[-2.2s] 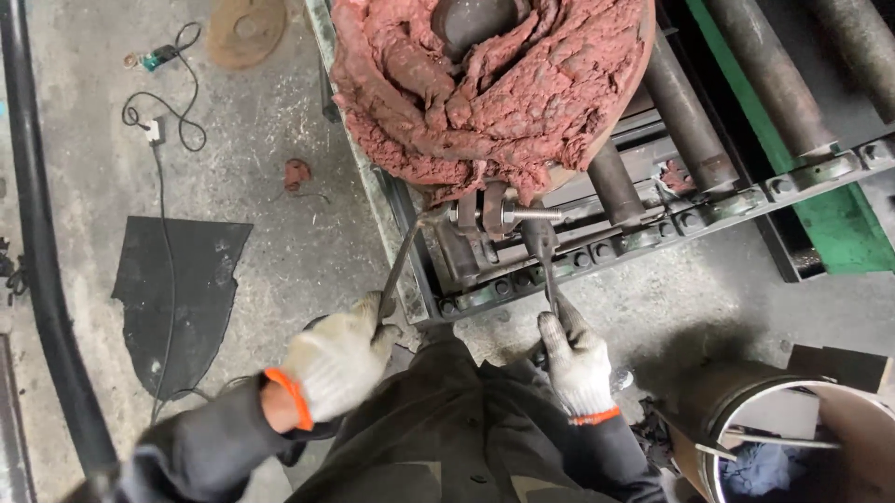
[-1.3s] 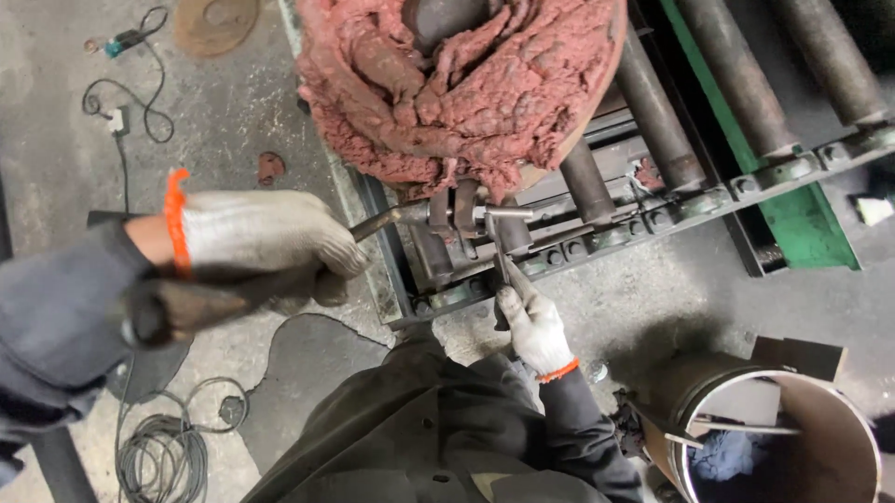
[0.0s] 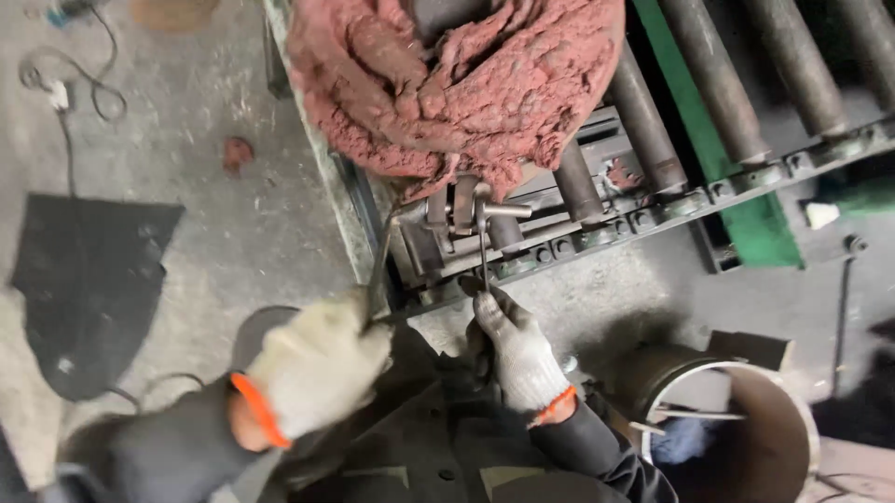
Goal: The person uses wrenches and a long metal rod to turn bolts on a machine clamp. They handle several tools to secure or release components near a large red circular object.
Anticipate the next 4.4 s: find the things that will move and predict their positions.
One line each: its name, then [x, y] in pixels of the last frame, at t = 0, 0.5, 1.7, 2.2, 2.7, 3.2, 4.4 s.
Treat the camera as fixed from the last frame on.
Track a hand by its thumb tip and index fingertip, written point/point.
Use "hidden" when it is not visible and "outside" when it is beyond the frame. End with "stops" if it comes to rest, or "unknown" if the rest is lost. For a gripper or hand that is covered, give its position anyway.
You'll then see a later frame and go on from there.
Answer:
long offset ring wrench: [371, 300] [416, 337] [399, 292] [399, 295] [403, 304] [415, 307] [386, 334]
open-end wrench: [485, 272] [512, 296] [508, 282] [496, 277] [485, 283] [483, 284] [524, 309]
left hand: [381, 335]/[369, 315] [438, 378]/[407, 364] [416, 324]/[388, 310] [414, 334]/[384, 315] [418, 336]/[392, 323] [434, 336]/[403, 319] [393, 373]/[379, 352]
right hand: [484, 298]/[468, 294] [520, 314]/[490, 312] [506, 307]/[496, 302] [491, 297]/[482, 317] [483, 308]/[463, 305] [487, 301]/[463, 307] [522, 330]/[500, 330]

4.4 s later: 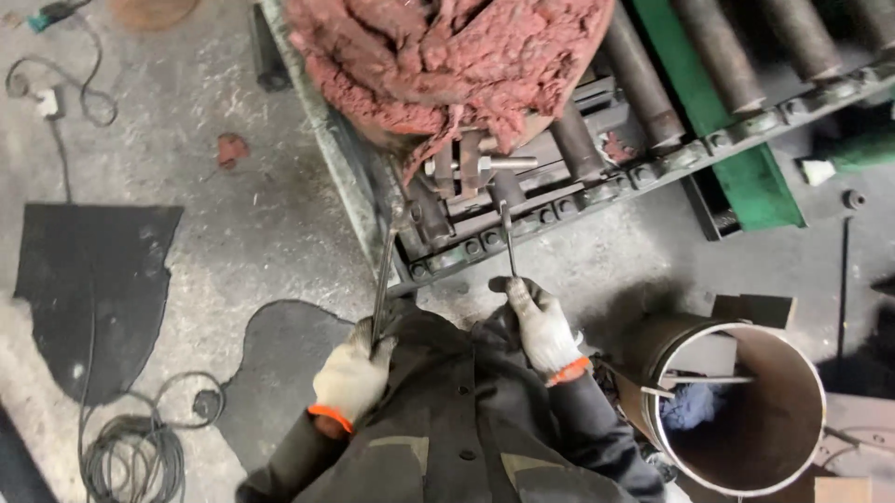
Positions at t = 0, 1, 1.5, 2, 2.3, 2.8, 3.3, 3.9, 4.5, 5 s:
long offset ring wrench: [380, 300] [378, 236] [406, 192] [373, 240] [369, 232] [355, 242] [348, 256] [358, 253] [370, 276] [411, 298]
open-end wrench: [512, 263] [501, 236] [500, 235] [486, 243] [478, 243] [472, 249] [472, 254] [480, 246] [483, 254] [496, 306]
left hand: [389, 336]/[374, 319] [332, 299]/[337, 290] [331, 275]/[340, 267] [373, 267]/[390, 258] [388, 257]/[366, 274] [364, 271]/[357, 267] [354, 284]/[346, 282] [361, 282]/[349, 274] [363, 325]/[344, 286] [407, 342]/[399, 346]
right hand: [511, 282]/[491, 286] [501, 259]/[484, 266] [498, 258]/[482, 267] [487, 260]/[475, 271] [479, 266]/[462, 281] [475, 272]/[472, 287] [476, 279]/[473, 300] [480, 263]/[472, 273] [475, 274]/[460, 300] [508, 333]/[494, 346]

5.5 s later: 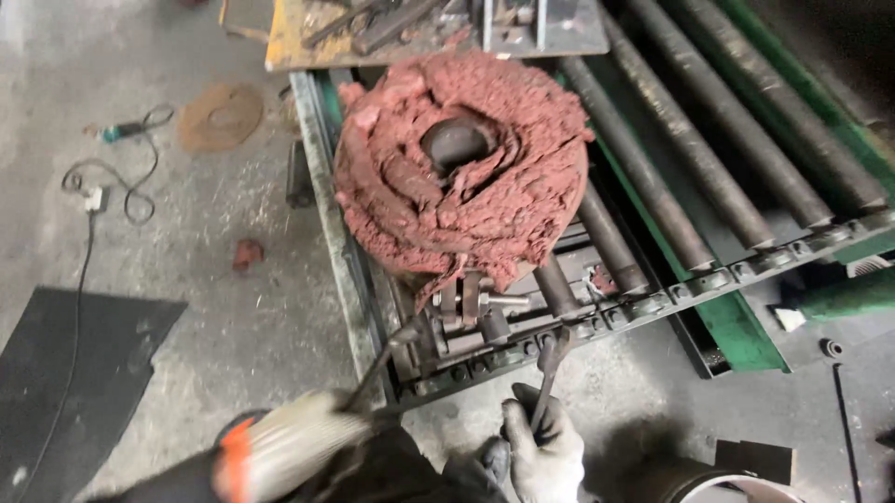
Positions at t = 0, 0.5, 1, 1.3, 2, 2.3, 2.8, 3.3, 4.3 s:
long offset ring wrench: [364, 387] [117, 109] outside outside outside [320, 2] [290, 53] [350, 37] [289, 90]
open-end wrench: [543, 395] [453, 226] [413, 161] [434, 160] [564, 134] [617, 100] [521, 33] [476, 176] [292, 302]
round clamped mold filled with red compound: [461, 168] [396, 96] [393, 104] [414, 106] [434, 106] [449, 99] [455, 103] [454, 98] [434, 94]
left hand: [352, 438]/[350, 440] [150, 145]/[166, 143] outside outside outside [314, 20]/[317, 12] [288, 69]/[294, 53] [344, 47]/[359, 52] [266, 100]/[277, 109]
right hand: [516, 409]/[525, 393] [448, 216]/[465, 189] [408, 156]/[443, 127] [433, 164]/[467, 127] [557, 121]/[570, 99] [603, 95]/[607, 79] [502, 46]/outside [483, 154]/[489, 155] [328, 298]/[330, 294]

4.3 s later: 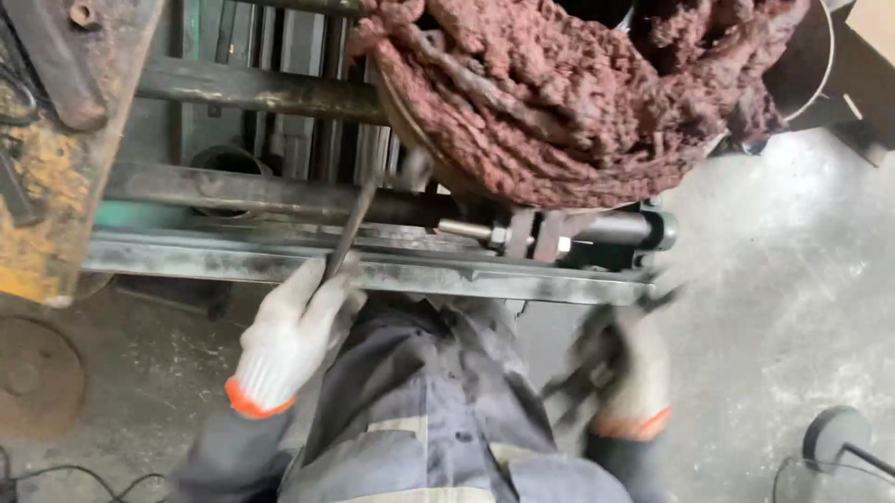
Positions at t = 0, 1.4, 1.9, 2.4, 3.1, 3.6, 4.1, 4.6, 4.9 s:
long offset ring wrench: [340, 254] [428, 330] [429, 316] [422, 331] [417, 293] [401, 283] [350, 352] [350, 329] [350, 295]
open-end wrench: [608, 349] [539, 278] [529, 272] [516, 260] [536, 312] [526, 316] [545, 317] [552, 309] [555, 311]
left hand: [348, 290]/[357, 282] [446, 383]/[430, 345] [444, 356]/[416, 315] [440, 372]/[419, 330] [422, 330]/[396, 301] [403, 299]/[386, 287] [342, 391]/[343, 348] [370, 359]/[342, 361] [360, 326]/[327, 292]
right hand: [631, 311]/[609, 310] [528, 301]/[547, 257] [519, 289]/[537, 243] [502, 284]/[521, 239] [526, 323]/[532, 269] [525, 322]/[513, 293] [546, 321]/[523, 275] [561, 319]/[530, 276] [561, 322]/[528, 278]

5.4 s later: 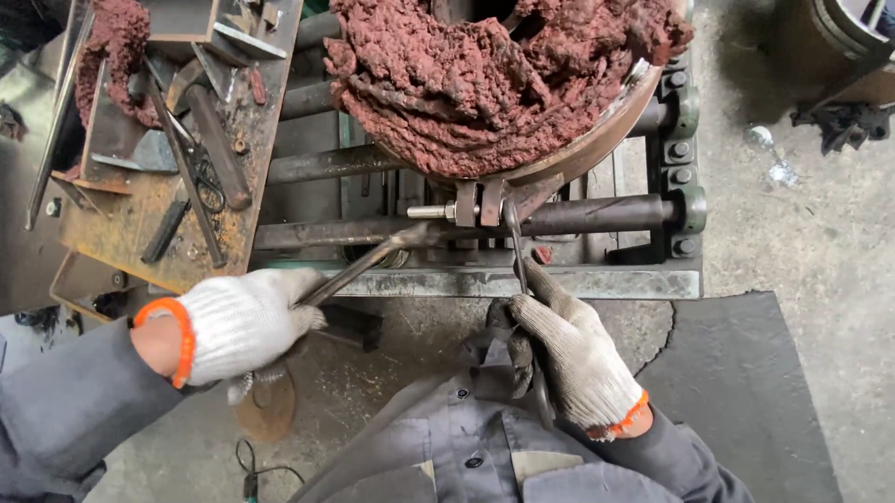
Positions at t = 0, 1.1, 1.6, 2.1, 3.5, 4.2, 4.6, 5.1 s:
long offset ring wrench: [322, 293] [335, 275] [420, 220] [422, 236] [457, 316] [452, 307] [465, 305] [462, 301]
left hand: [319, 319]/[315, 304] [332, 297]/[321, 306] [397, 309]/[376, 304] [404, 324]/[384, 315] [468, 364]/[449, 351] [456, 364]/[437, 344] [477, 367]/[452, 338] [474, 350]/[461, 342]
right hand: [518, 301]/[502, 262] [511, 306]/[494, 265] [521, 299]/[516, 253] [525, 302]/[518, 255] [506, 306]/[513, 275] [506, 297]/[513, 261] [498, 295]/[510, 252] [508, 300]/[513, 280]

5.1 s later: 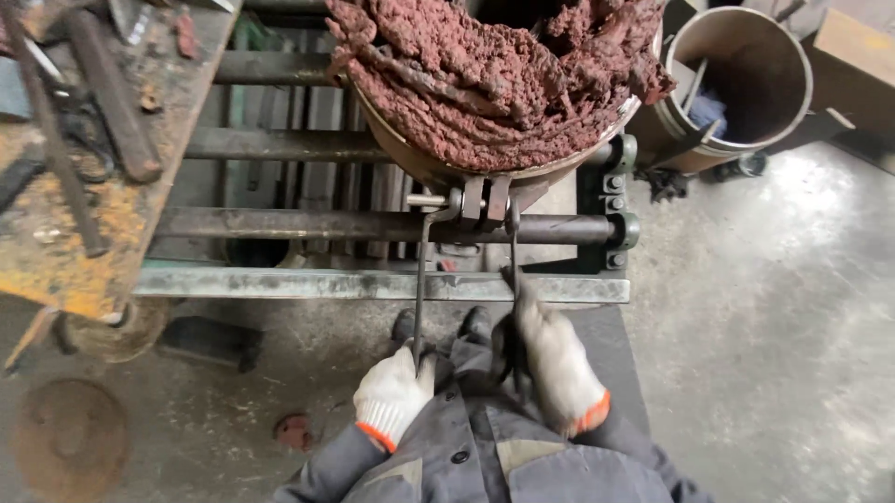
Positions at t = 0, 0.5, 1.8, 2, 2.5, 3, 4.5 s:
long offset ring wrench: [418, 307] [436, 303] [319, 324] [323, 342] [305, 329] [287, 304] [418, 325]
left hand: [432, 359]/[411, 352] [441, 350]/[421, 355] [341, 383]/[327, 381] [346, 382]/[326, 385] [333, 375]/[299, 368] [311, 351]/[275, 367] [448, 359]/[396, 384]
right hand: [519, 296]/[505, 281] [529, 292]/[489, 314] [530, 300]/[493, 327] stops

